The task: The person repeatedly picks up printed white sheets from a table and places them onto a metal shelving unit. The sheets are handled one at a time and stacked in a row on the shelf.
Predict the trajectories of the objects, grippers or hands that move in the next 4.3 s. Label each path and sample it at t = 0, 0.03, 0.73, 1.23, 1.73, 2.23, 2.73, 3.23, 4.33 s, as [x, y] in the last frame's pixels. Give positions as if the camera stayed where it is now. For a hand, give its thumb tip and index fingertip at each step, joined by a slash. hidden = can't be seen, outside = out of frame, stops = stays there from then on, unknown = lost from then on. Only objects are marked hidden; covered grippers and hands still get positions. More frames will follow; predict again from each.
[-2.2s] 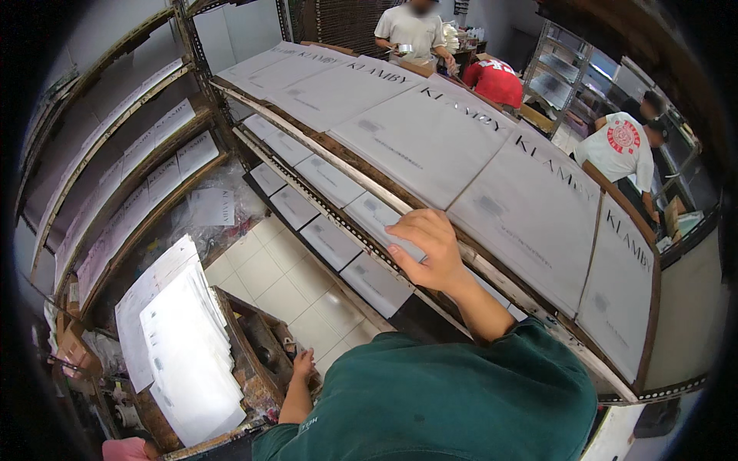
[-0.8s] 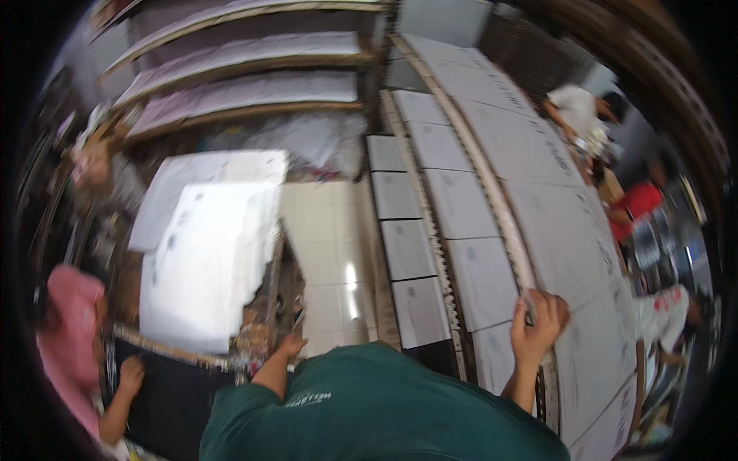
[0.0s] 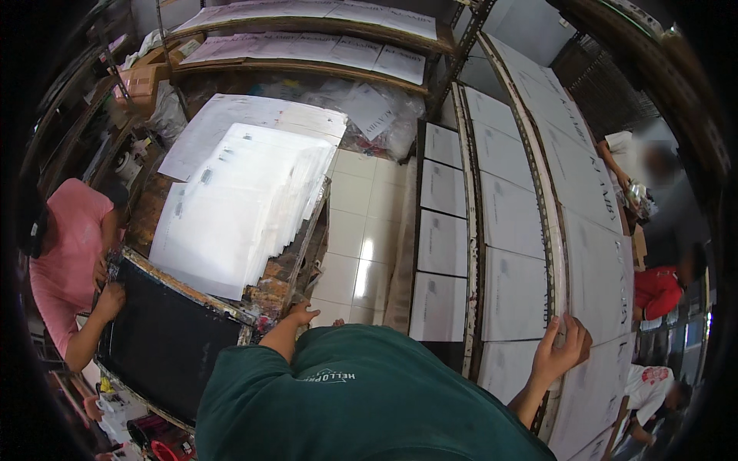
left hand: [319, 311]/[309, 304] [319, 311]/[309, 304] [317, 316]/[305, 308] [318, 315]/[307, 307] [317, 316]/[306, 308] [324, 312]/[313, 305] [325, 318]/[313, 312] [321, 316]/[310, 308] [342, 298]/[333, 287]
right hand: [561, 319]/[569, 316] [560, 318]/[568, 315] [558, 321]/[567, 317] [556, 321]/[565, 317] [556, 320]/[565, 316] [555, 320]/[565, 315] [555, 319]/[564, 314] [555, 319]/[565, 314] [430, 284]/[431, 281]

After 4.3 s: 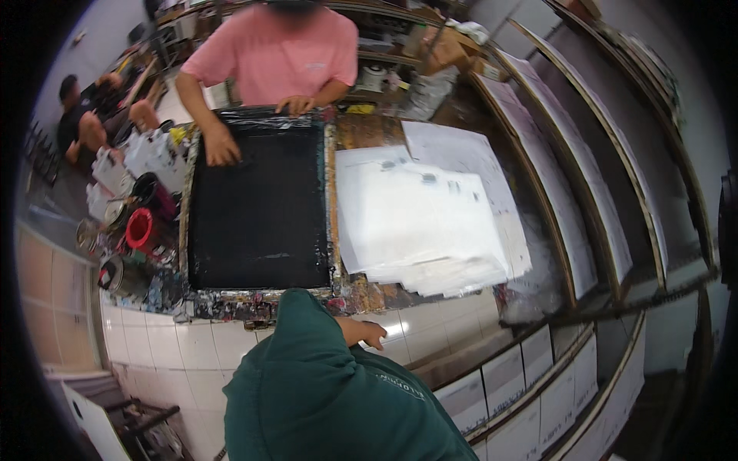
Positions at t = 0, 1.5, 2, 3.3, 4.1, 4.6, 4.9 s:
left hand: [382, 351]/[384, 337] [414, 331]/[409, 316] [412, 333]/[406, 320] [408, 328]/[404, 315] [402, 329]/[397, 315] [400, 318]/[400, 310] [397, 327]/[394, 313]
right hand: [422, 411]/[423, 409] [548, 322]/[561, 316] [436, 392]/[438, 390] [441, 374]/[443, 375] [449, 377]/[448, 378] [444, 365]/[442, 368] [442, 380]/[441, 380]

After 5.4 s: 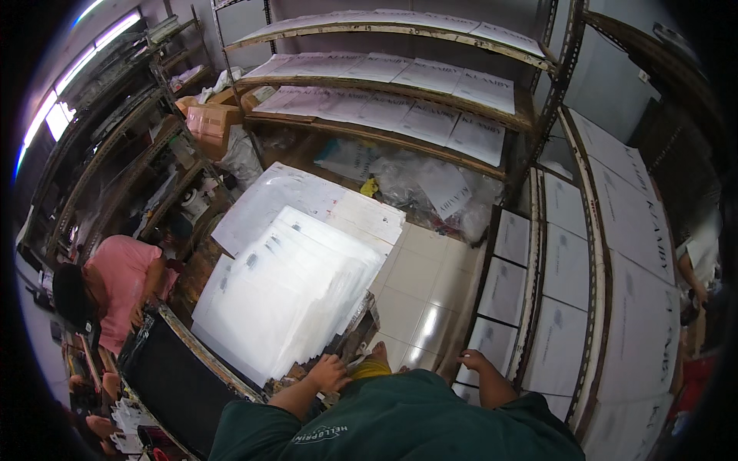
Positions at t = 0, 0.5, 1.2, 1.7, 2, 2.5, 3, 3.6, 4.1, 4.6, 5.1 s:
stack of white plastic sheets: [286, 290] [286, 290] [286, 290] [286, 290] [286, 290] [289, 287] [280, 285] stops
left hand: [350, 381]/[342, 373] [352, 382]/[345, 376] [354, 379]/[347, 374] [354, 376]/[347, 372] [358, 351]/[347, 333] [351, 317]/[331, 299] [341, 306]/[322, 289] [342, 305]/[312, 281] [350, 316]/[312, 283] [332, 306]/[300, 279] [327, 295]/[309, 277]
right hand: [455, 360]/[462, 353] [462, 365]/[468, 359] [458, 353]/[464, 347] [457, 356]/[464, 348] [442, 327]/[434, 297] [366, 300]/[338, 281] [348, 301]/[330, 275] [340, 295]/[325, 273] [347, 294]/[333, 273] [334, 289]/[321, 264] [404, 306]/[400, 287]

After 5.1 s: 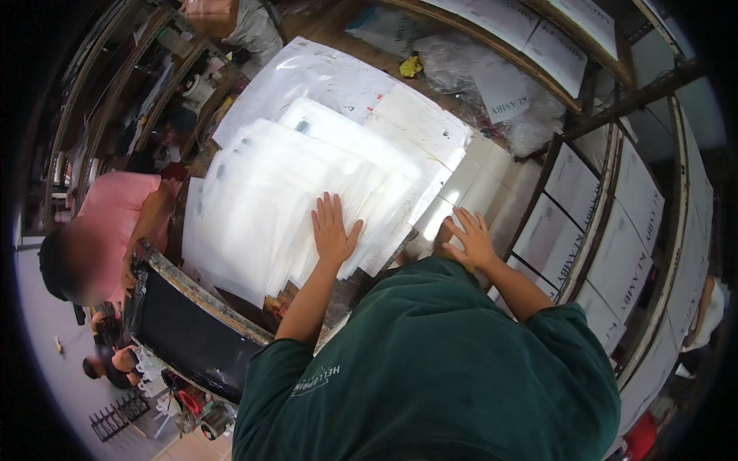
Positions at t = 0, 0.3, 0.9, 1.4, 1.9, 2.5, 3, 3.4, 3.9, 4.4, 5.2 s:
left hand: [358, 221]/[336, 196] [356, 219]/[336, 195] [389, 293]/[396, 273] [375, 301]/[372, 284] [377, 301]/[370, 282] [377, 299]/[371, 282] [381, 304]/[375, 285] [385, 305]/[380, 284] [387, 306]/[381, 284] [385, 306]/[379, 283] [379, 294]/[373, 278]
right hand: [447, 246]/[447, 221] [482, 256]/[492, 244] [489, 281]/[499, 273] [499, 301]/[510, 293] [503, 309]/[513, 305] [491, 307]/[499, 300] [578, 409]/[542, 354] unknown

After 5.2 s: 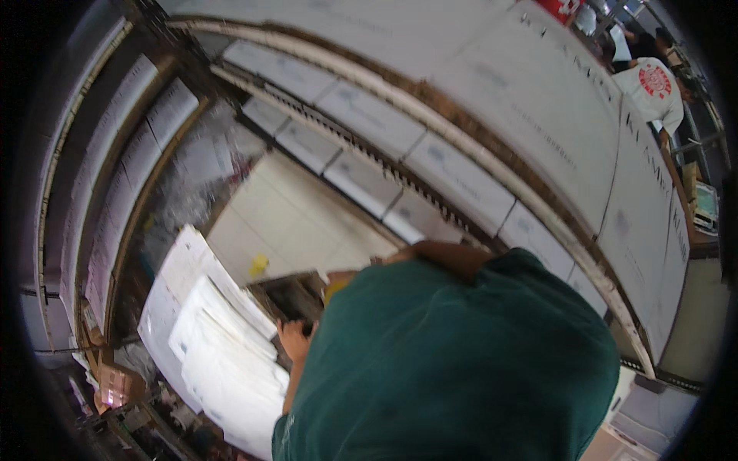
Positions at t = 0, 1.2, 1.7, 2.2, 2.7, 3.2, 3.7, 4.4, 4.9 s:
right hand: [385, 265]/[388, 274] [422, 284]/[422, 287] [413, 283]/[414, 288] [405, 276]/[410, 284] [402, 272]/[407, 279] [375, 240]/[380, 233] [372, 224]/[373, 213] [375, 240]/[371, 232] [409, 247]/[399, 240]

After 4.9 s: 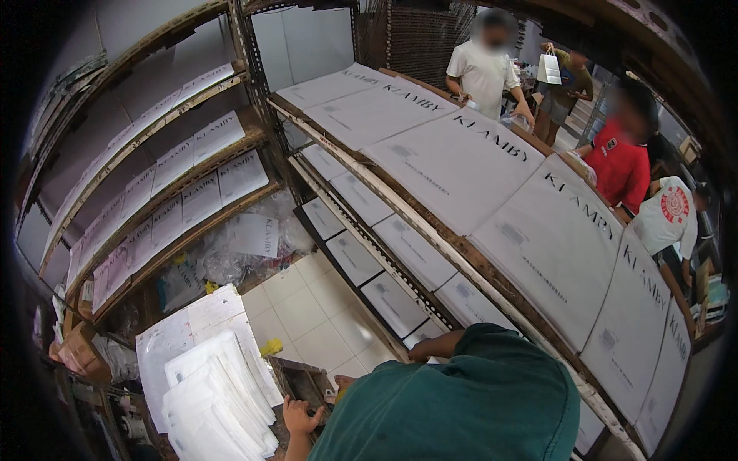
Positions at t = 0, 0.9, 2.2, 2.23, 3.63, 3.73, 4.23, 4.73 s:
right hand: [421, 368]/[413, 361] [394, 348]/[394, 340] [396, 345]/[396, 334] [397, 344]/[398, 334] [403, 330]/[405, 322] [404, 328]/[405, 321] [395, 320]/[395, 313] [386, 286]/[386, 281]

